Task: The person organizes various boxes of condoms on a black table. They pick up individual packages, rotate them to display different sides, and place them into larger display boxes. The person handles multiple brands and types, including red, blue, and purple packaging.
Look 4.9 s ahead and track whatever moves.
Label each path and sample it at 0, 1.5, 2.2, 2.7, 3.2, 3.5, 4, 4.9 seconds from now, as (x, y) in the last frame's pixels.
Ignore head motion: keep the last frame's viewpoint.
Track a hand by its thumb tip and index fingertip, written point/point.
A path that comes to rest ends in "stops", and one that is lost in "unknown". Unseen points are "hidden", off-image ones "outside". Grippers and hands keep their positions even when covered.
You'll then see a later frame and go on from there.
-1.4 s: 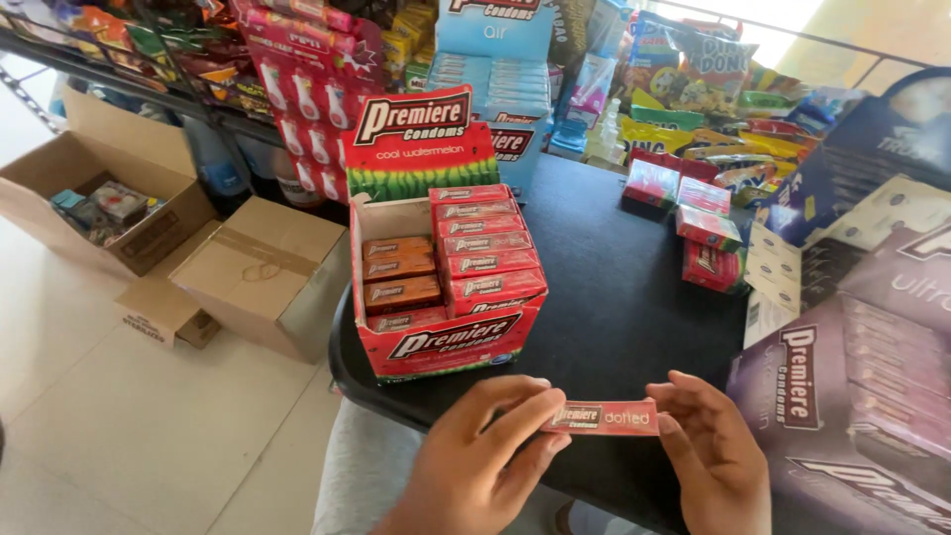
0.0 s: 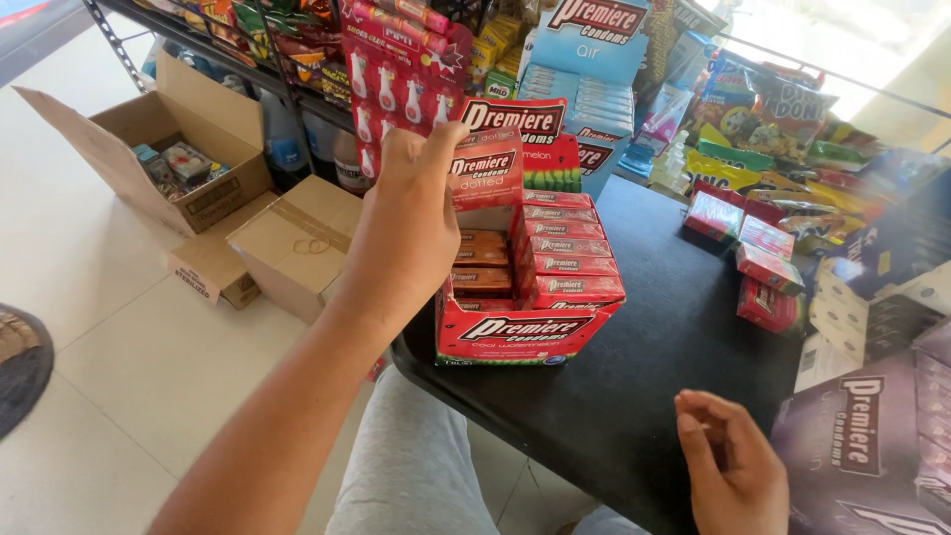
pink-red Premiere dotted condom pack: (484, 168) (504, 185) (493, 222) (496, 200) stops
red watermelon condom pack: (770, 269) (770, 269) (770, 269) (770, 269) (746, 300) (729, 321) (696, 363) (709, 424)
red watermelon condom pack: (713, 217) (713, 217) (713, 217) (713, 217) (713, 217) (678, 234) (603, 324) (603, 324)
red watermelon condom pack: (767, 238) (767, 238) (767, 238) (767, 238) (767, 238) (730, 251) (657, 308) (657, 308)
left hand: (446, 186)/(457, 126) (456, 226)/(468, 172) (462, 216)/(474, 200) (527, 229)/(506, 171) (629, 468)/(647, 455) (640, 436)/(646, 421) (644, 427)/(657, 408) (670, 423)/(665, 393)
right hand: (686, 419)/(688, 398) (537, 204)/(535, 187) (551, 213)/(514, 189) (672, 191)/(691, 166) (698, 228)/(744, 216) (699, 267)/(710, 243) (667, 399)/(716, 349) (700, 455)/(716, 404)

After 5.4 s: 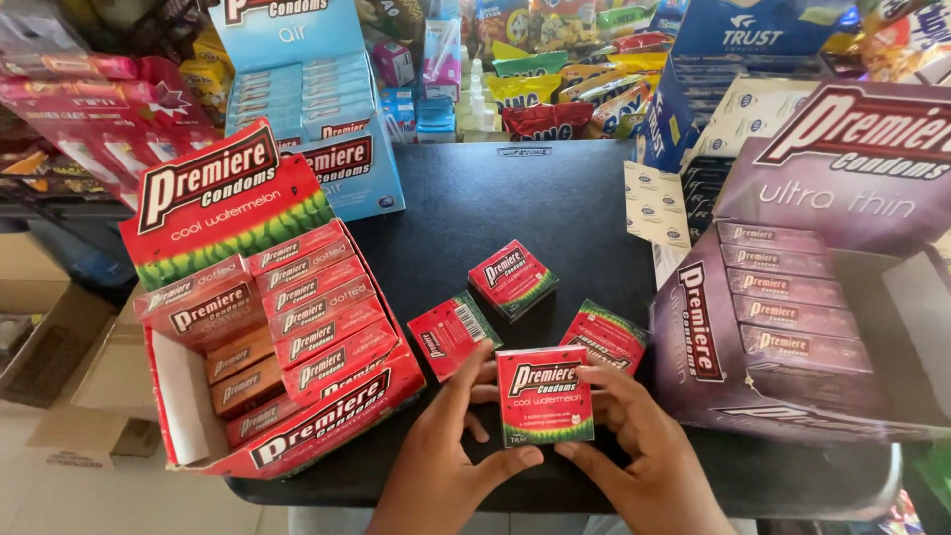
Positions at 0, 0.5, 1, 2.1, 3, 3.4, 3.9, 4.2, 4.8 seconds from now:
red watermelon condom pack: (544, 395) (542, 398) (539, 398) (515, 419) (510, 424) (503, 429) (502, 438) (460, 480) (105, 345)
left hand: (542, 454)/(497, 359) (537, 456)/(493, 344) (535, 457)/(494, 342) (535, 463)/(502, 362) (535, 482)/(504, 376) (525, 489)/(497, 380) (507, 510)/(462, 398) outside/(374, 468) (59, 406)/outside
right hand: (565, 452)/(578, 373) (565, 457)/(585, 354) (563, 458)/(585, 353) (558, 490)/(550, 449) (575, 471)/(566, 374) (563, 469)/(545, 389) (560, 475)/(554, 389) (514, 516)/(500, 390) (174, 360)/(88, 243)

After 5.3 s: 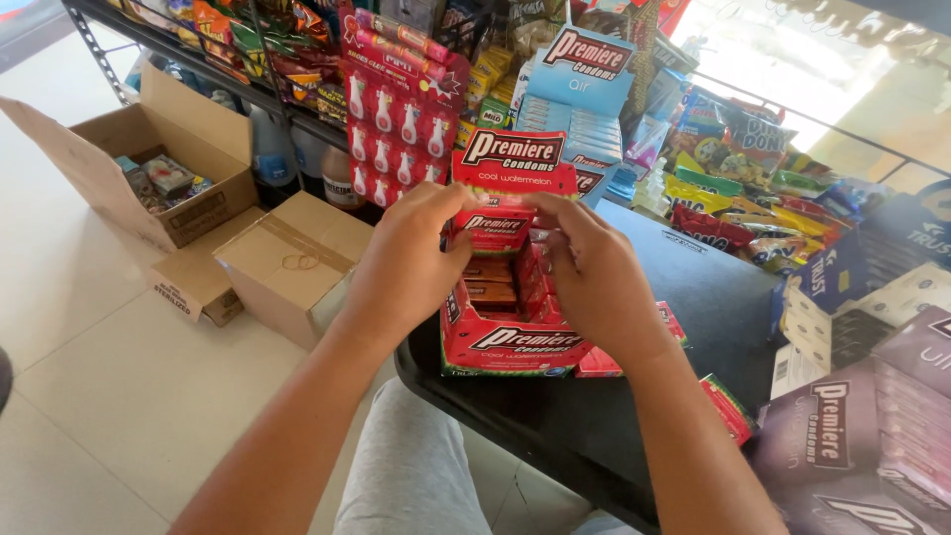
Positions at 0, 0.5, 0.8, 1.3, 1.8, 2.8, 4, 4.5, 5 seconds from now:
red watermelon condom pack: (597, 361) (597, 361) (597, 361) (597, 361) (607, 344) (637, 450) (622, 435) (621, 428) (621, 414)
left hand: (469, 236)/(474, 197) (475, 237)/(475, 206) (482, 244)/(475, 205) (571, 269)/(546, 244) (666, 410)/(664, 374) (672, 436)/(670, 390) (647, 439)/(649, 365) (640, 433)/(642, 360) (634, 418)/(633, 351)
right hand: (552, 241)/(531, 195) (565, 254)/(533, 218) (590, 265)/(585, 245) (655, 364)/(650, 329) (613, 458)/(644, 398) (702, 454)/(698, 423) (695, 443)/(702, 404) (697, 437)/(699, 395) (710, 431)/(706, 387)

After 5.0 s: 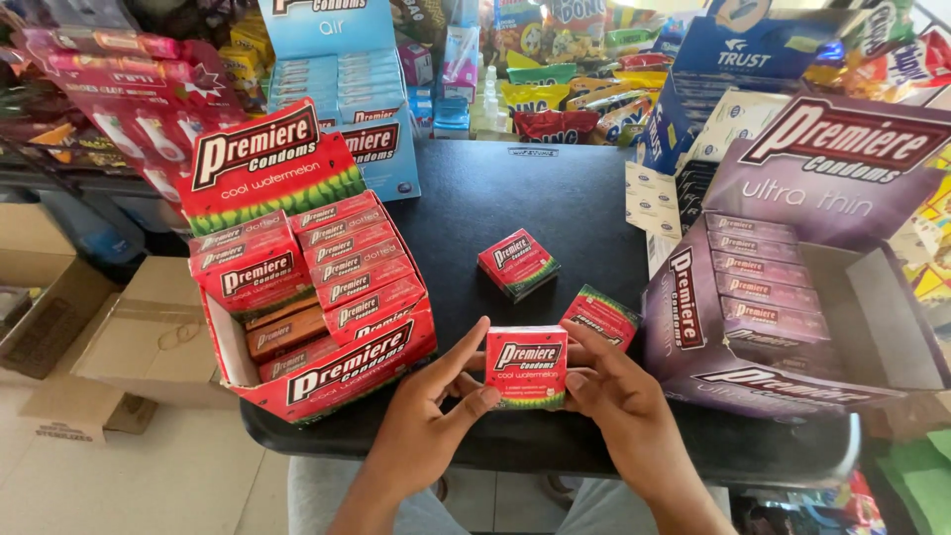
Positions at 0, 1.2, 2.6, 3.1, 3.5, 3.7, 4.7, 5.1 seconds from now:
left hand: (498, 397)/(480, 322) (495, 387)/(483, 318) (489, 380)/(475, 316) (488, 378)/(484, 328) (488, 378)/(483, 327) (489, 376)/(482, 326) (486, 369)/(474, 319) (489, 377)/(479, 318)
right hand: (576, 375)/(565, 327) (568, 379)/(565, 321) (563, 385)/(567, 323) (561, 384)/(567, 323) stops

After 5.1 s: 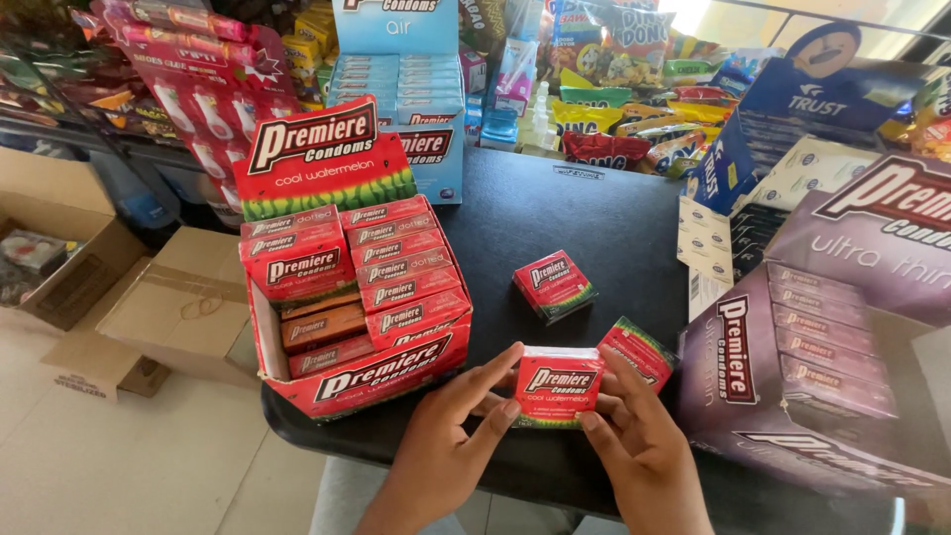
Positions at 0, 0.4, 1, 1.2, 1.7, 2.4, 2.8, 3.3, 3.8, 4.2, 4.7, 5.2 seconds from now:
red watermelon condom pack: (557, 386) (534, 403) (256, 271) (267, 278) (284, 301) stops
red watermelon condom pack: (639, 354) (639, 354) (639, 354) (639, 354) (639, 354) (627, 366) (598, 383) (577, 392) (574, 413) (572, 427) (586, 410) (582, 392)
left hand: (519, 407)/(515, 343) (478, 466)/(469, 403) (208, 309)/(153, 254) (209, 313)/(162, 266) (246, 316)/(204, 300) (505, 462)/(501, 428) (574, 407)/(587, 344) (560, 376)/(567, 343) (596, 413)/(593, 354) (545, 377)/(539, 356) (547, 365)/(552, 329) (546, 372)/(544, 341)
right hand: (584, 417)/(603, 349) (568, 430)/(584, 361) (301, 299)/(243, 203) (311, 293)/(272, 217) (312, 309)/(298, 269) (586, 426)/(606, 383) (622, 447)/(617, 410) (605, 463)/(641, 381) (568, 451)/(643, 382) (596, 461)/(649, 385) (598, 441)/(651, 364) (606, 420)/(637, 356)

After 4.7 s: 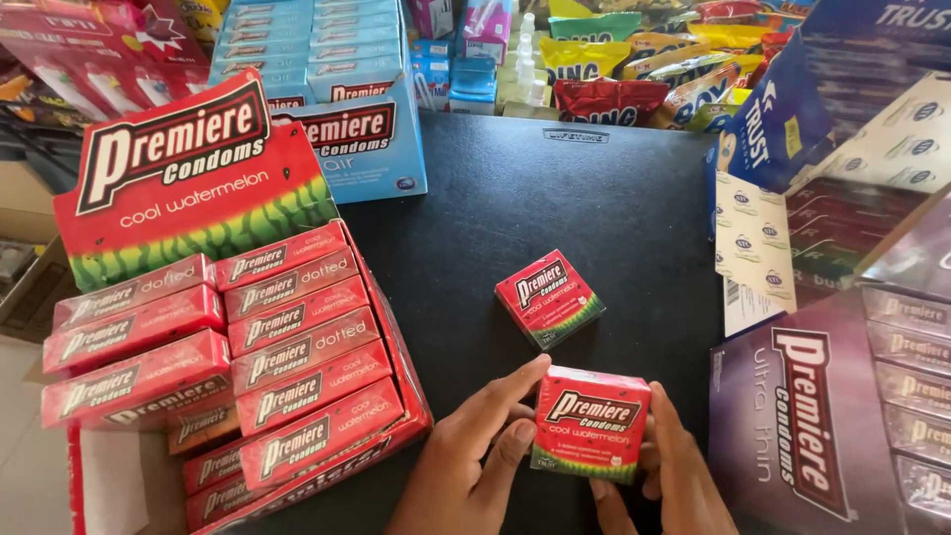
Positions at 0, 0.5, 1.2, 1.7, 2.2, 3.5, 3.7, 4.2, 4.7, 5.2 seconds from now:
red watermelon condom pack: (590, 424) (586, 405) (593, 384) (592, 392) (595, 407) (603, 460) (617, 455) outside outside outside
left hand: (533, 420)/(541, 359) (536, 416)/(533, 369) (546, 430)/(546, 345) (542, 448)/(545, 352) (556, 443)/(544, 376) (548, 478)/(528, 445) (556, 485)/(568, 461) outside (11, 513)/outside (74, 499)/(18, 491)
right hand: (604, 475)/(667, 382) (612, 458)/(650, 381) (621, 456)/(652, 375) (618, 460)/(649, 382) (630, 458)/(656, 389) (635, 474)/(661, 426) (640, 470)/(700, 403) outside (137, 488)/(36, 379) outside/(87, 465)

